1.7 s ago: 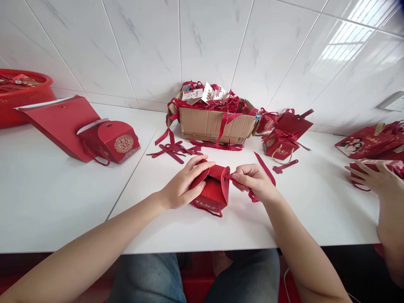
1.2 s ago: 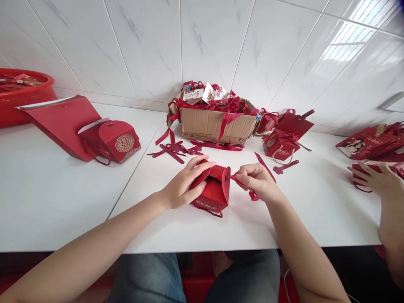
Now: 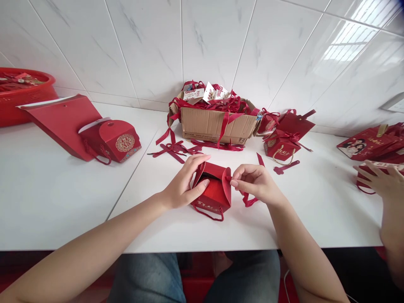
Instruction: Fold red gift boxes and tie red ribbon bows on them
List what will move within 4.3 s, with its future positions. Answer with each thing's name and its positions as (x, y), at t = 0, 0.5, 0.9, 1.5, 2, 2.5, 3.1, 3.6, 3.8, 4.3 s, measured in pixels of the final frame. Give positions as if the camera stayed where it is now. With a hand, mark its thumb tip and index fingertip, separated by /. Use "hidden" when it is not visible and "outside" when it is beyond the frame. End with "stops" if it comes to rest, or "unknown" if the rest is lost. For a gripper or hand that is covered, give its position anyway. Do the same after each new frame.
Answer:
red satin ribbon: (247, 199) (245, 197) (244, 197) (242, 196) (240, 194) (242, 197) (240, 194) (238, 178) (238, 177) (240, 195)
right hand: (231, 182)/(236, 184) (233, 176)/(232, 179) (230, 180)/(230, 175) (230, 183)/(235, 182) (231, 181)/(232, 183) (230, 183)/(231, 183) (226, 182)/(229, 178) (230, 179)/(225, 175) (227, 181)/(223, 173) (233, 185)/(225, 176)

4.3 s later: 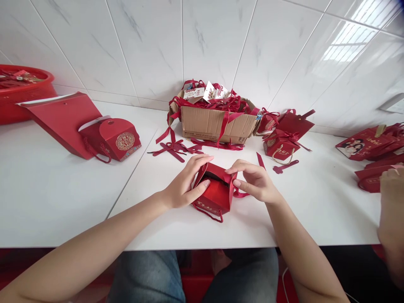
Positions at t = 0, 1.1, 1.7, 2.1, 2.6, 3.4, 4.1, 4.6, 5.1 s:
small red gift box with cord handle: (213, 191) (214, 192) (203, 171) (203, 174) (203, 174) (201, 176) (201, 175) (204, 174) (204, 176)
red satin ribbon: (239, 193) (249, 167) (220, 165) (215, 181) (214, 183) (216, 182) (216, 183) (214, 181) (216, 145)
left hand: (207, 182)/(215, 159) (208, 183)/(214, 157) (197, 158)/(192, 145) (188, 150)/(188, 156) (189, 152)/(189, 153) (194, 159)/(197, 144) (188, 160)/(183, 132) (198, 166)/(197, 145) (193, 161)/(201, 152)
right hand: (233, 183)/(225, 175) (293, 145)/(292, 135) (221, 128)/(221, 120) (202, 152)/(200, 152) (203, 152)/(207, 148) (197, 149)/(202, 143) (192, 142)/(192, 149) (219, 115)/(219, 121) (277, 98)/(264, 100)

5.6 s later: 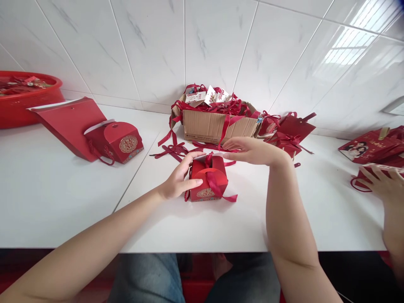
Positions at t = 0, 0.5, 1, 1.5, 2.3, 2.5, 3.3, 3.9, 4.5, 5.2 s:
small red gift box with cord handle: (208, 178) (204, 188) (209, 183) (208, 178) (213, 174) (213, 174) (208, 171) stops
red satin ribbon: (212, 176) (204, 193) (204, 193) (190, 189) (208, 153) (206, 146) (206, 141) (216, 142) (222, 152) (208, 142)
left hand: (202, 180)/(206, 154) (196, 163)/(199, 156) (195, 167)/(196, 152) (194, 153)/(187, 171) (194, 100)/(194, 110) (188, 81)/(209, 94) (211, 77)/(220, 79) (223, 80)/(243, 76) (232, 93)/(236, 91) (228, 81)/(229, 77)
right hand: (224, 154)/(225, 151) (223, 179)/(226, 172) (216, 183)/(222, 169) (220, 178)/(229, 172) (250, 149)/(247, 154) (257, 141)/(244, 141) (266, 102)/(258, 115) (271, 94)/(266, 117) (266, 95)/(259, 111) (265, 95)/(259, 98)

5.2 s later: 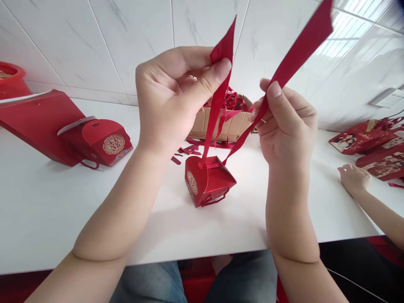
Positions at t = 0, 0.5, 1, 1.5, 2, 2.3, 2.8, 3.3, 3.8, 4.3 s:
red satin ribbon: (208, 145) (211, 144) (209, 143) (229, 121) (238, 117) (241, 107) (248, 131) (239, 116) (236, 125) (221, 144)
left hand: (231, 67)/(233, 61) (234, 76)/(224, 61) (231, 66)/(225, 55) (252, 94)/(254, 90) unknown
right hand: (273, 86)/(265, 90) (282, 82)/(275, 87) (276, 83)/(268, 94) (233, 115)/(234, 121) (248, 97)/(238, 126) (253, 92)/(239, 114) (252, 96)/(241, 129) (242, 119)/(229, 139) (238, 129)/(224, 144) (257, 144)/(254, 157)

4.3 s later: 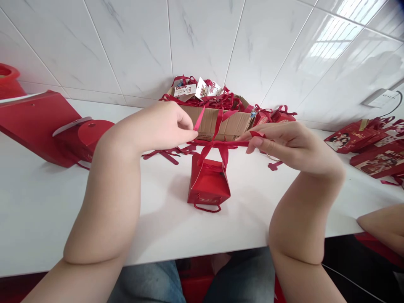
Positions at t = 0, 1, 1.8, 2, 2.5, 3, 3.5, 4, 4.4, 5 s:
small red gift box with cord handle: (208, 183) (208, 181) (210, 157) stops
red satin ribbon: (217, 144) (212, 162) (214, 138) (214, 141) (214, 143) (213, 145) stops
left hand: (193, 136)/(186, 139) (172, 156)/(163, 153) (176, 133)/(165, 132) (172, 139)/(164, 137) (184, 144)/(176, 136) (212, 165)/(201, 151) (205, 163)/(196, 151) (202, 153)/(197, 149) (202, 153)/(203, 138) (202, 154)/(204, 143)
right hand: (252, 143)/(249, 157) (246, 167)/(256, 170) (255, 137)/(260, 146) (251, 143)/(257, 151) (249, 143)/(255, 143) (228, 160)/(224, 146) (223, 162)/(222, 149) (221, 155)/(222, 147) (222, 162)/(214, 141) (220, 161)/(213, 144)

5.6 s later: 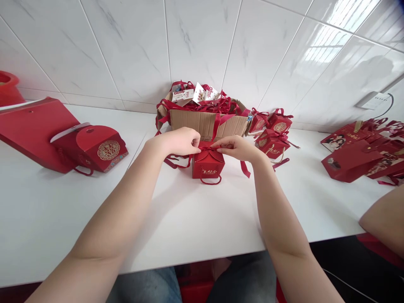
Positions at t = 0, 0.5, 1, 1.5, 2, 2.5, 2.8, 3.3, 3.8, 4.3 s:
red satin ribbon: (207, 148) (207, 148) (206, 146) (205, 146) (207, 145) (207, 145) (208, 146) (212, 142) stops
left hand: (201, 154)/(193, 153) (196, 153)/(192, 151) (195, 149)/(191, 148) (193, 148)/(191, 146) (189, 149)/(189, 147) (188, 153)/(191, 148) (194, 149)/(188, 151) (205, 146)/(194, 144) (203, 137)/(201, 144) (206, 138)/(202, 144)
right hand: (218, 150)/(210, 149) (222, 152)/(210, 151) (223, 151)/(210, 150) (221, 151)/(209, 149) (219, 151)/(215, 146) (219, 137)/(229, 157) (224, 150)/(227, 155) (220, 144)/(211, 137) (214, 147)/(215, 145) (207, 145)/(206, 148)

